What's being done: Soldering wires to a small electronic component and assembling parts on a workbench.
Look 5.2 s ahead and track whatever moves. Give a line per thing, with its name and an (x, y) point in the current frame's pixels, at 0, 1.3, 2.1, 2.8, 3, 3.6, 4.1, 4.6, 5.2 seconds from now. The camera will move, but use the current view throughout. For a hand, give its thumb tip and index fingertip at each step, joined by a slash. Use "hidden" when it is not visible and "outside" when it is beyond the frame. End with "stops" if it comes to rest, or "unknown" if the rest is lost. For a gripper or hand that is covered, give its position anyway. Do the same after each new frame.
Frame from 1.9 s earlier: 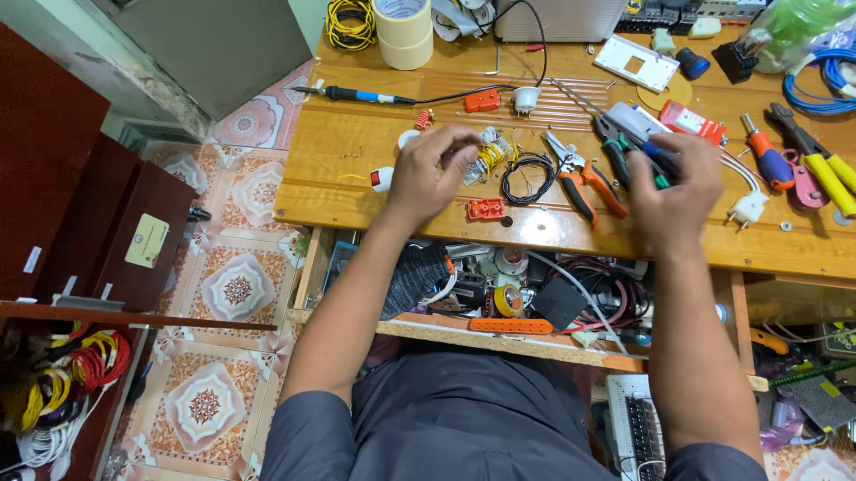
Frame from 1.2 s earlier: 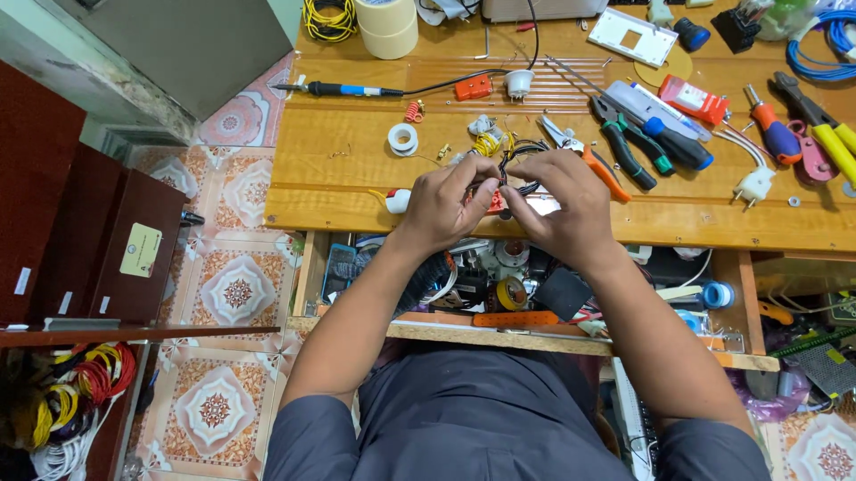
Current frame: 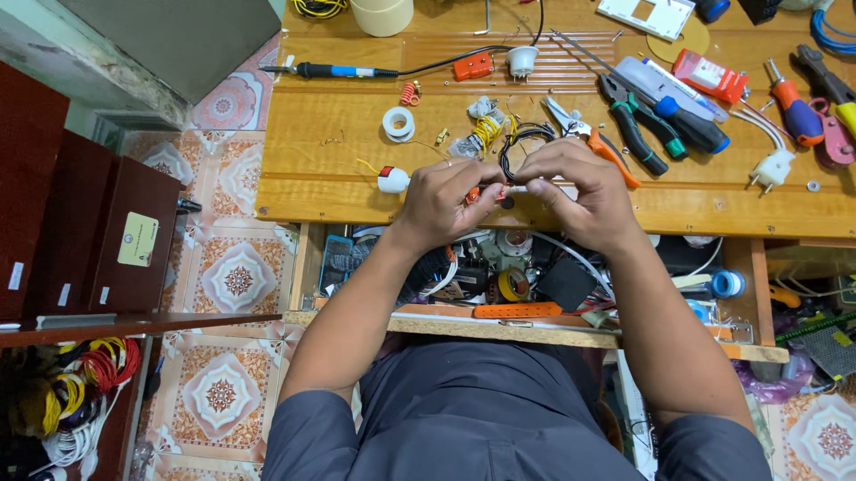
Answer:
right hand: (526, 179)/(519, 176) (508, 190)/(510, 188) (511, 189)/(513, 183) (501, 193)/(507, 183) (505, 187)/(510, 183) (518, 194)/(529, 193) (512, 185)/(516, 164) (511, 179)/(511, 179) (515, 178)/(514, 181)

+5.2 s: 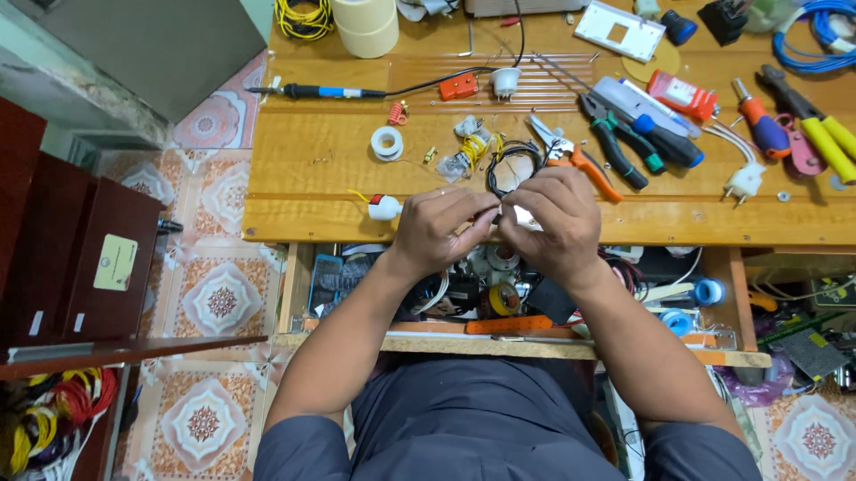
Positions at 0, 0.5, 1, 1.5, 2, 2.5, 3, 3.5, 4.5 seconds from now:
white cylindrical component with metal stem and yellow wire: (385, 207) (390, 211) (383, 208) (385, 193) (383, 192) (387, 197) (395, 207) (395, 208) (403, 205)
left hand: (499, 211)/(504, 202) (500, 215)/(507, 205) (485, 200)/(488, 192) (489, 217)/(489, 216) (486, 222)/(489, 220) (489, 224)/(492, 226) (492, 232)/(493, 233) (488, 228)/(494, 230) (490, 241)/(492, 252)
right hand: (505, 197)/(503, 199) (509, 196)/(507, 200) (522, 201)/(524, 174) (506, 216)/(501, 209) (500, 224)/(499, 218) (500, 223)/(498, 222) (498, 224)/(501, 227) (496, 222)/(495, 215) (497, 230)/(495, 235)

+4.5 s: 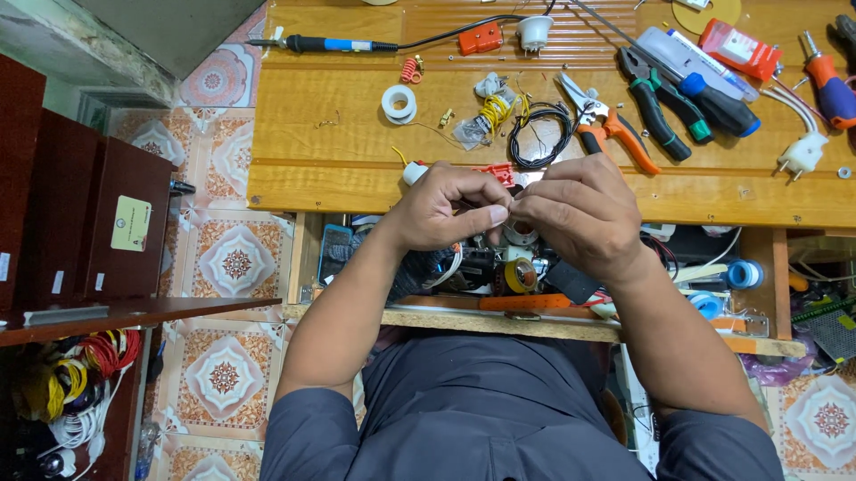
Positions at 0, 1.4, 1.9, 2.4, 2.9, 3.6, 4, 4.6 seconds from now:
white cylindrical component with metal stem and yellow wire: (415, 174) (385, 158) (381, 156) (387, 157) (403, 167) (416, 177) (405, 177) (403, 172)
left hand: (510, 216)/(512, 229) (512, 199)/(518, 190) (509, 203)/(515, 201) (511, 206)/(519, 201) (520, 210)/(528, 195) (522, 208)/(528, 191) (520, 200)/(523, 187) (520, 200)/(519, 193)
right hand: (519, 204)/(516, 210) (526, 195)/(525, 190) (525, 198)/(524, 195) (525, 199)/(527, 201) (532, 195)/(535, 204) (527, 197)/(531, 207) (526, 194)/(528, 200) (525, 195)/(524, 201)

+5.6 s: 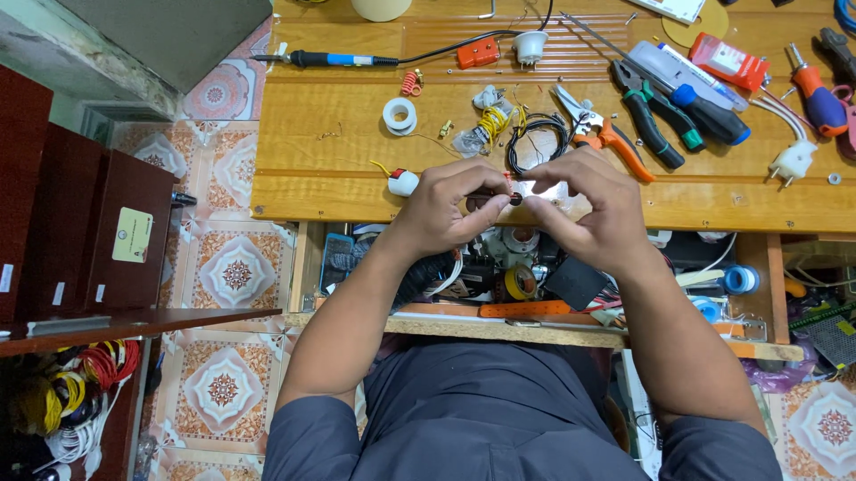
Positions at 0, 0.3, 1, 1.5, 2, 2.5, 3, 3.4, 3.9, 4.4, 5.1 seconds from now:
white cylindrical component with metal stem and yellow wire: (403, 183) (404, 182) (405, 180) (408, 179) (398, 170) (406, 167) (412, 165) (412, 166) (412, 168) (405, 163) (404, 157)
left hand: (508, 196)/(512, 193) (507, 193)/(513, 192) (509, 197)/(513, 194) (509, 203)/(511, 201) (498, 198)/(497, 201) (497, 206)/(495, 213) (500, 216)/(494, 218) (500, 214)/(499, 217) (502, 214)/(498, 220) (500, 204)/(499, 205) (506, 203)/(504, 202)
right hand: (523, 196)/(524, 174) (515, 200)/(516, 183) (517, 192)/(516, 189) (517, 199)/(520, 200) (520, 197)/(520, 185) (508, 210)/(505, 205) (504, 218)/(504, 204) (505, 219)/(508, 209) (507, 219)/(510, 213) (513, 206)/(514, 184) (513, 197)/(512, 200)

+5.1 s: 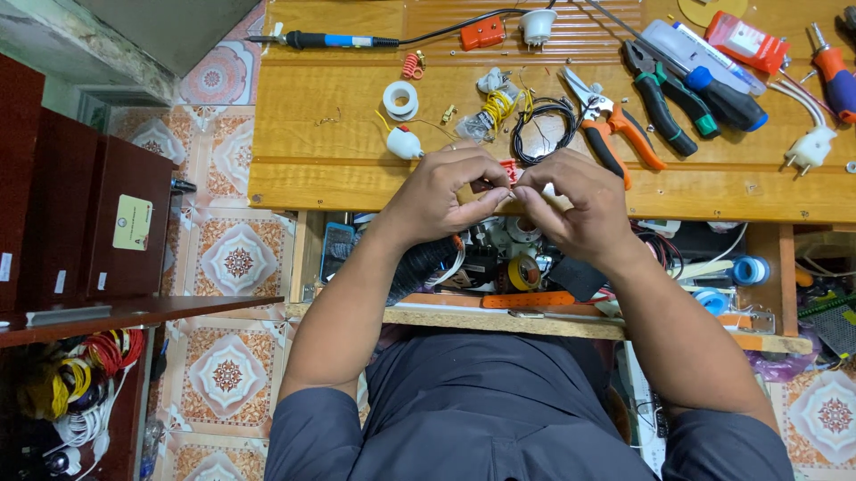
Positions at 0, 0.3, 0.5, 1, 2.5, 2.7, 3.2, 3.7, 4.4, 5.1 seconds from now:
white cylindrical component with metal stem and yellow wire: (404, 143) (398, 146) (372, 146) (317, 106) (322, 124) (319, 109) (319, 99) (327, 91) stops
left hand: (511, 191)/(508, 189) (507, 182)/(507, 180) (471, 148)/(474, 142) (406, 96)/(418, 78) (403, 113)/(406, 98) (403, 97)/(404, 78) (405, 99)/(403, 78) (475, 153)/(479, 133) (458, 162)/(460, 149) (407, 126)/(410, 123)
right hand: (518, 185)/(517, 188) (519, 182)/(526, 152) (541, 163)/(549, 133) (539, 162)/(541, 154) (539, 160)/(536, 151) (536, 160)/(533, 153) (536, 160)/(533, 151) (548, 156)/(545, 149) (541, 160)/(539, 150) (438, 114)/(434, 101)

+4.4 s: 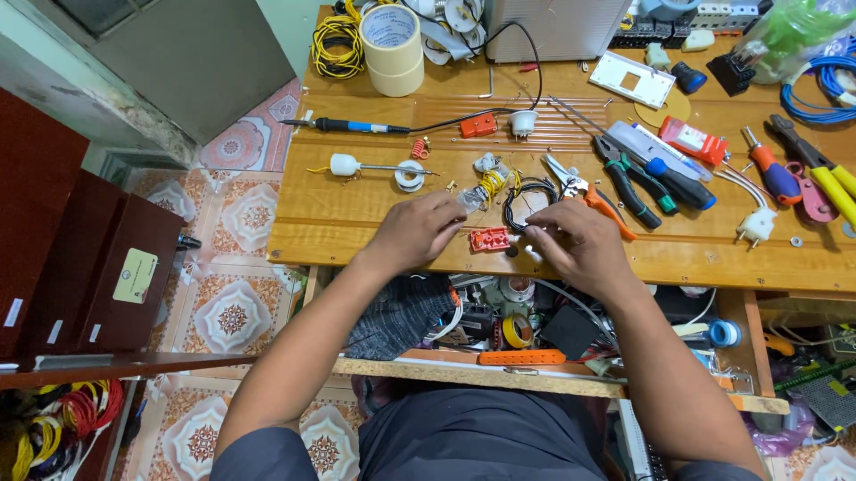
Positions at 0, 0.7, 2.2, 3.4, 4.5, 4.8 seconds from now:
blue and black soldering iron: (348, 126) (348, 126) (349, 129) (542, 103) (521, 111) (519, 114)
left hand: (458, 227)/(460, 216) (417, 196)/(419, 193) (399, 191)/(395, 200) (399, 176)/(398, 179) (418, 165)/(417, 172) (416, 167)/(415, 173)
right hand: (530, 227)/(528, 219) (444, 187)/(441, 177) (359, 131)/(366, 123) (556, 73)/(598, 69) (536, 98)/(541, 100) (532, 104)/(538, 101)

